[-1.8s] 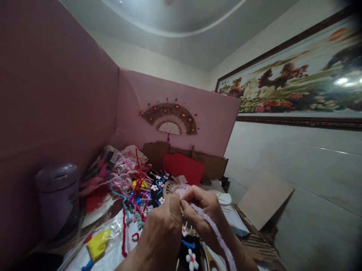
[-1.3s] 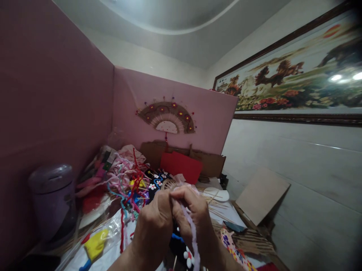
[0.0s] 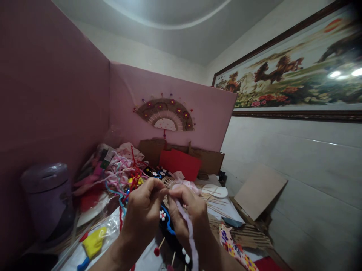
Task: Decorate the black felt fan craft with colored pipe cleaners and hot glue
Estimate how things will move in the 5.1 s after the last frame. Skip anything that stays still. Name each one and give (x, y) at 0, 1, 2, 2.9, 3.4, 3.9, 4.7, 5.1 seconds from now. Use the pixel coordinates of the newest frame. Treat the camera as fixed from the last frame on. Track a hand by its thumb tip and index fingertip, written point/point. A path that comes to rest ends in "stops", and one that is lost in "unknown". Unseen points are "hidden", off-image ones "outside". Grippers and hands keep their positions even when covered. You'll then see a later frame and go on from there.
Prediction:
pale lilac pipe cleaner: (189, 226) (193, 213) (171, 188) (169, 189) (174, 188) (173, 189) (171, 190) (168, 192)
right hand: (171, 197)/(169, 199) (178, 189)/(170, 188) (177, 194)/(171, 195) (175, 196)/(170, 199) (175, 194)/(173, 196) (176, 199)/(172, 202) (176, 198)/(173, 200) (172, 199)/(167, 203)

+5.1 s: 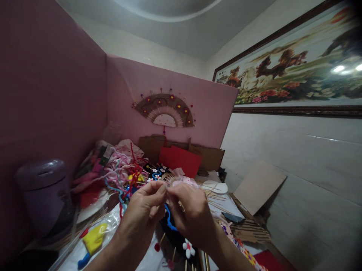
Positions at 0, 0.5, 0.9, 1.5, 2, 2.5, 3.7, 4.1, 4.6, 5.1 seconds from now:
pale lilac pipe cleaner: (168, 188) (175, 185) (176, 191) (179, 195) (175, 189) (173, 184) (175, 187) (176, 187) (175, 186) (170, 187)
left hand: (172, 186)/(166, 188) (173, 192)/(174, 198) (171, 182)/(168, 190) (175, 193)/(173, 199) (172, 191)/(170, 200) (173, 185)/(171, 189) (177, 191)/(174, 193) (180, 190)/(175, 193) (179, 186)/(176, 191) (170, 180)/(168, 186)
right hand: (172, 196)/(167, 200) (177, 195)/(174, 196) (177, 187)/(175, 191) (177, 187)/(176, 192) (177, 193)/(175, 196) (173, 192)/(171, 200) (177, 193)/(176, 201) (177, 191)/(179, 201) (176, 189)/(178, 198) (175, 190)/(173, 195)

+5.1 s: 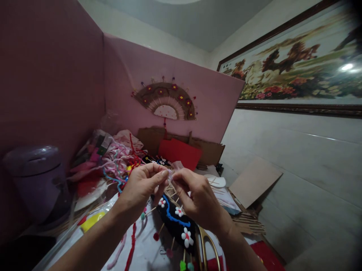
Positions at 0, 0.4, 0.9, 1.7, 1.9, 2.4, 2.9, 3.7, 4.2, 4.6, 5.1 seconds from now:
pale lilac pipe cleaner: (170, 178) (177, 189) (172, 178) (175, 177) (174, 177) (170, 179) (175, 178) (167, 178) stops
left hand: (171, 171)/(169, 177) (177, 185)/(171, 189) (174, 176)/(175, 176) (177, 176)/(174, 182) (177, 177)/(175, 179) (173, 180)/(171, 182) (175, 179)/(176, 182) (174, 174)/(164, 181) (172, 190)/(167, 192) (176, 175)/(166, 180) (171, 175)/(170, 179)
right hand: (176, 181)/(174, 186) (175, 181)/(175, 185) (174, 181)/(172, 187) (176, 179)/(176, 188) (177, 178)/(177, 186) (173, 185)/(170, 191) (176, 181)/(175, 187) (170, 187)/(169, 193) (173, 185)/(174, 190) (171, 182)/(169, 187) (171, 181)/(168, 187)

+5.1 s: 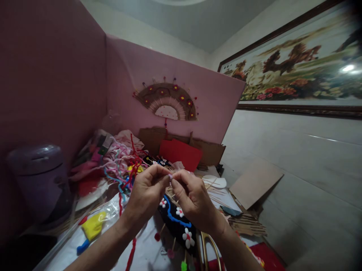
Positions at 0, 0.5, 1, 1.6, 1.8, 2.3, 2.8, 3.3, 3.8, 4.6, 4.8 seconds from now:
left hand: (173, 175)/(172, 179) (172, 180)/(171, 185) (178, 175)/(176, 182) (181, 183)/(178, 185) (181, 183)/(178, 184) (177, 182)/(178, 184) (183, 182)/(180, 181) (178, 181)/(179, 180) (176, 178)/(177, 182) (173, 179)/(167, 195) (173, 179)/(168, 198)
right hand: (173, 182)/(170, 187) (174, 180)/(180, 186) (175, 181)/(179, 189) (176, 181)/(178, 189) (176, 182)/(178, 189) (177, 185)/(178, 191) (178, 181)/(180, 188) (178, 181)/(179, 187) (174, 178)/(176, 187) (173, 181)/(173, 187) (173, 182)/(174, 189)

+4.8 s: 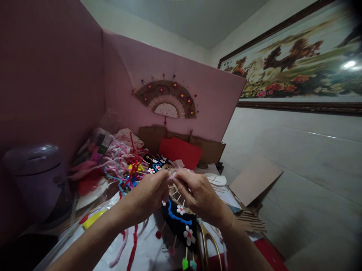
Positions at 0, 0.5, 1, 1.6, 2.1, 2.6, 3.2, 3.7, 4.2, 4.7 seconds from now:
pale lilac pipe cleaner: (171, 176) (176, 176) (177, 181) (179, 184) (177, 180) (175, 177) (172, 176) (183, 169) (183, 167) (175, 155)
gold-handled scissors: (204, 230) (204, 230) (204, 230) (204, 230) (204, 230) (204, 230) (204, 230) (204, 230) (203, 245) (214, 225)
left hand: (173, 177)/(168, 196) (178, 183)/(173, 197) (179, 184)/(172, 204) (183, 190)/(180, 202) (178, 185)/(178, 199) (176, 180)/(174, 193) (170, 170)/(170, 177) (167, 164)/(168, 167) (166, 163)/(167, 167) (157, 158)/(156, 160)
right hand: (174, 181)/(175, 187) (176, 181)/(184, 193) (178, 185)/(184, 196) (180, 188)/(191, 200) (181, 185)/(183, 195) (176, 181)/(179, 191) (178, 174)/(172, 177) (214, 218)/(212, 223) (206, 248)/(201, 235) (225, 240)/(225, 217)

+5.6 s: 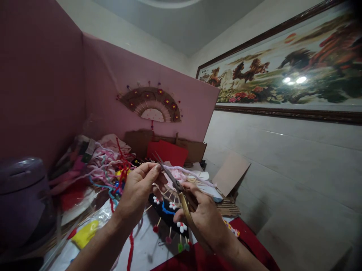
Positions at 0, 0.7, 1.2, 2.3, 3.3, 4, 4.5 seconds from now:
pale lilac pipe cleaner: (186, 171) (185, 172) (166, 159) hidden hidden hidden hidden
gold-handled scissors: (180, 191) (177, 190) (157, 179) (109, 159) (117, 161) (149, 144) (199, 183)
left hand: (165, 167)/(165, 174) (163, 168)/(163, 176) (142, 162)/(141, 166) (91, 151)/(85, 156) (83, 147)/(78, 150) (107, 159)/(106, 159) (106, 165)/(104, 171)
right hand: (170, 213)/(176, 189) (166, 210)/(172, 181) (145, 197)/(151, 182) (97, 172)/(112, 172) (116, 148)/(120, 171) (149, 136)/(143, 156) (193, 179)/(195, 179)

